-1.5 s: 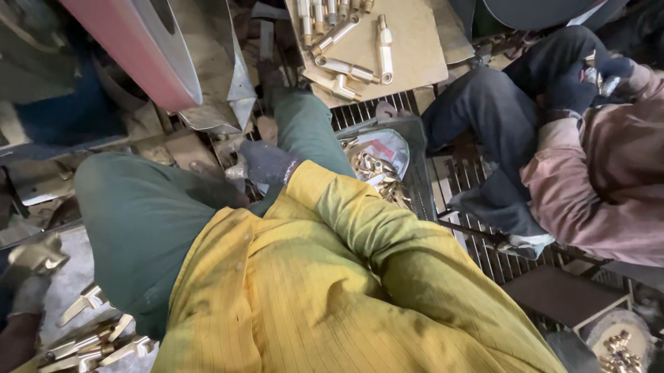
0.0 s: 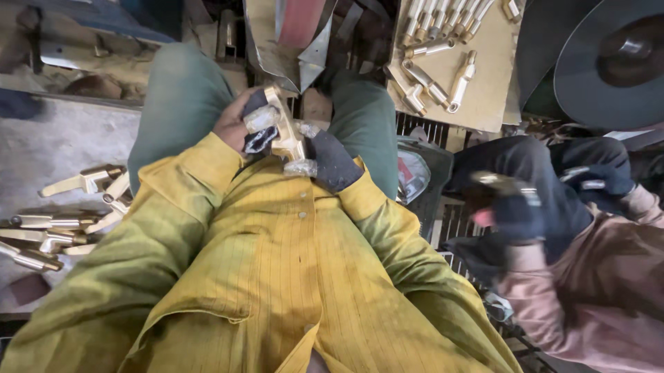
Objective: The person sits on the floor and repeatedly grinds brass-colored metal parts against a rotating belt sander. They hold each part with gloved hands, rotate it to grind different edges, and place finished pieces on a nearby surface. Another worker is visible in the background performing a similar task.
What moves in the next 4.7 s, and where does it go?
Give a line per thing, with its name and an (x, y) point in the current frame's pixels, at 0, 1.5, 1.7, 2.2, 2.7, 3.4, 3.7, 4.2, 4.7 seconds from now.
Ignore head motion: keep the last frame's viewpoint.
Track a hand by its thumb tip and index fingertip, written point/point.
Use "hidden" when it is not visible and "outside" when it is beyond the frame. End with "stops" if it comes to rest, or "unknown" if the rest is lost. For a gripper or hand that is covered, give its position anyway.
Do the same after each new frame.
brass tap body: (284, 126) (295, 109) (301, 92) (295, 99) (289, 106) (284, 96) (281, 98) (282, 99) (286, 104)
left hand: (268, 115)/(273, 91) (276, 99)/(284, 88) (279, 84)/(290, 72) (282, 86)/(291, 78) (276, 87)/(285, 84) (267, 87)/(279, 80) (262, 89)/(272, 80) (268, 89)/(276, 86) (270, 89)/(282, 77)
right hand: (288, 163)/(281, 131) (291, 151)/(291, 114) (289, 126)/(297, 91) (279, 129)/(286, 98) (280, 136)/(275, 113) (289, 95)/(273, 92) (286, 92)/(271, 85) (287, 87)/(272, 87) (278, 146)/(265, 112)

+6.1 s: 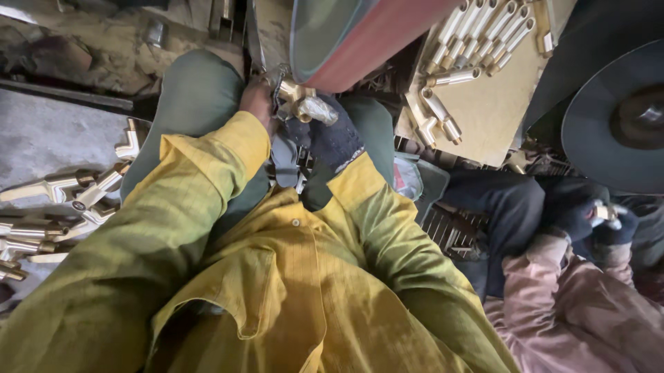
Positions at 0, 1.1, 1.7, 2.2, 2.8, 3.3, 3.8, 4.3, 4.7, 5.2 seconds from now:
brass tap body: (294, 95) (328, 152) (337, 154) (342, 143) (314, 82) (307, 80) (299, 77) (335, 140) (334, 139) (322, 80)
left hand: (269, 85)/(280, 79) (290, 138)/(296, 96) (291, 159)/(297, 114) (292, 147)/(295, 110) (287, 80)/(280, 62) (279, 74)/(272, 63) (269, 68)/(266, 56) (265, 153)/(273, 126) (287, 157)/(280, 119) (292, 80)/(285, 63)
right hand: (309, 102)/(291, 95) (354, 224)/(327, 152) (389, 184)/(364, 137) (365, 160)/(378, 123) (355, 88)/(345, 84) (347, 77)/(329, 79) (339, 78)/(324, 78) (368, 154)/(362, 108) (367, 155)/(359, 108) (362, 88)/(354, 81)

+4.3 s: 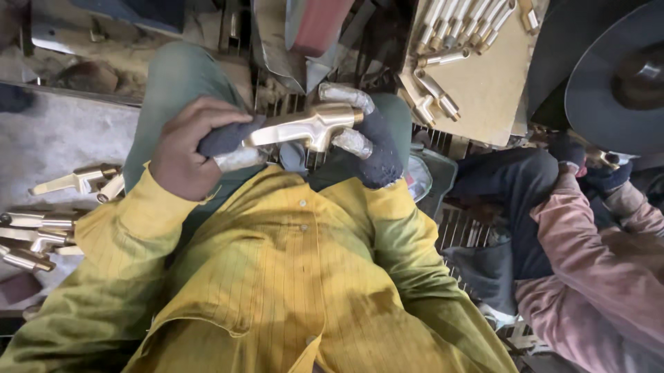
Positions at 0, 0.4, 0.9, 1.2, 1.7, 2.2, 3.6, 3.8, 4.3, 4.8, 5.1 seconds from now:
brass tap body: (307, 125) (305, 125) (299, 74) (295, 76) (282, 74) (310, 121) (311, 129) (314, 123) (294, 69) (283, 72) (285, 71)
left hand: (239, 146)/(242, 118) (260, 147)/(248, 110) (269, 78)/(261, 63) (270, 77)/(262, 65) (246, 71)/(245, 56) (262, 151)/(251, 118) (274, 156)/(258, 116) (273, 150)/(258, 115) (260, 72)/(254, 56) (254, 71)/(251, 65) (253, 71)/(251, 62)
right hand: (341, 136)/(331, 92) (340, 137)/(330, 93) (338, 77)/(331, 72) (337, 72)/(322, 76) (315, 77)/(309, 75) (354, 119)/(334, 91) (355, 126)/(340, 103) (353, 135)/(349, 95) (332, 70)/(325, 67) (322, 63)/(308, 72) (322, 62)/(309, 70)

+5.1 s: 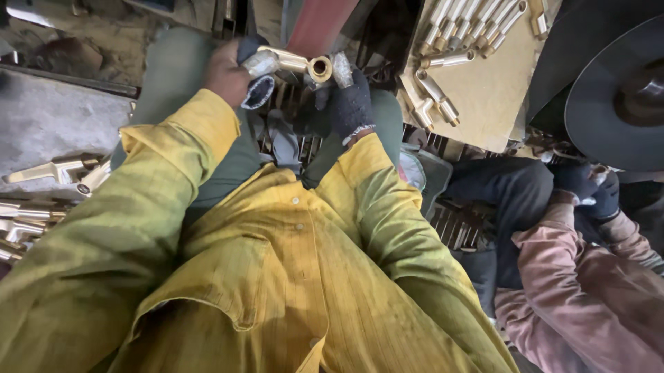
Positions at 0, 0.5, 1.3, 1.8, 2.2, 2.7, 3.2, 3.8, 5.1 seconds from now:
brass tap body: (300, 64) (311, 105) (306, 139) (317, 128) (324, 129) (313, 77) (305, 65) stops
left hand: (267, 61)/(266, 51) (271, 97)/(272, 71) (283, 111)/(299, 77) (275, 124)/(301, 91) (275, 123)/(289, 76) (259, 74)/(264, 49) (259, 65)/(257, 46) (255, 55)/(262, 47) (262, 67)/(261, 57)
right hand: (339, 60)/(324, 66) (338, 128)/(337, 106) (317, 195)/(304, 141) (314, 174)/(346, 126) (331, 166)/(364, 122) (332, 103)/(346, 67) (326, 85)/(330, 61) (331, 78)/(340, 67) (334, 82)/(336, 68)

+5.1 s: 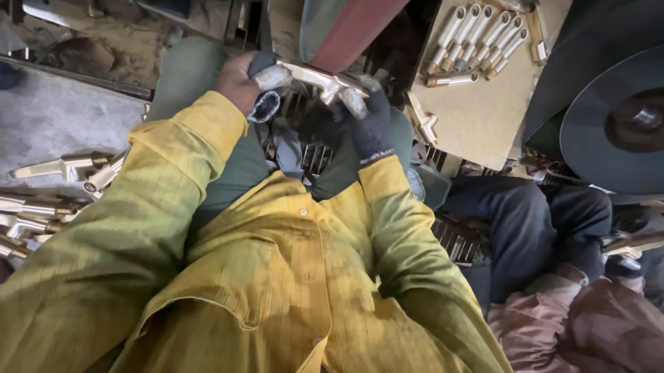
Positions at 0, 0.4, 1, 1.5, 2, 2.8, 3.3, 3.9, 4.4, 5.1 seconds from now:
brass tap body: (321, 80) (322, 79) (332, 84) (326, 87) (326, 81) (308, 74) (309, 135) (327, 139) (341, 136) (338, 134)
left hand: (280, 75)/(279, 66) (284, 75)/(283, 70) (289, 77)/(295, 69) (296, 76)/(299, 74) (292, 77)/(292, 71) (277, 63)/(277, 57) (283, 101)/(302, 87) (283, 119)/(307, 91) (297, 127)/(322, 97) (297, 141)/(321, 103)
right hand: (348, 93)/(350, 80) (350, 91)/(352, 77) (357, 101)/(358, 83) (354, 97)/(353, 86) (355, 94)/(353, 80) (342, 81)/(333, 74) (327, 190)/(313, 133) (324, 182)/(359, 146) (359, 155)/(392, 122) (357, 147)/(384, 114)

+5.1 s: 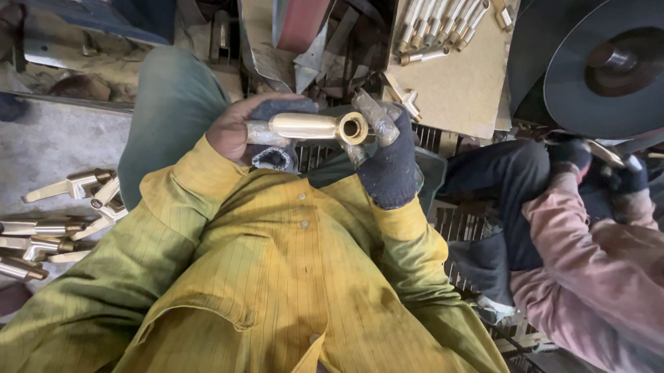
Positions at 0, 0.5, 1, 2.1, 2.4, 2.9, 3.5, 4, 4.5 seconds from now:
brass tap body: (320, 126) (321, 128) (315, 134) (318, 139) (315, 137) (316, 132) (330, 137) (319, 118) (325, 121)
left hand: (281, 139)/(299, 98) (284, 138)/(301, 99) (293, 139)/(302, 110) (297, 122)/(299, 107) (296, 124)/(301, 102) (301, 138)/(314, 103) (298, 148)/(307, 127) (294, 154)/(294, 127) (298, 164)/(289, 126)
right hand: (340, 137)/(359, 98) (331, 160)/(355, 105) (336, 159)/(330, 121) (356, 138)/(308, 147) (352, 138)/(303, 150) (326, 168)/(319, 117) (349, 141)/(368, 105) (343, 126)/(343, 87) (349, 141)/(346, 87)

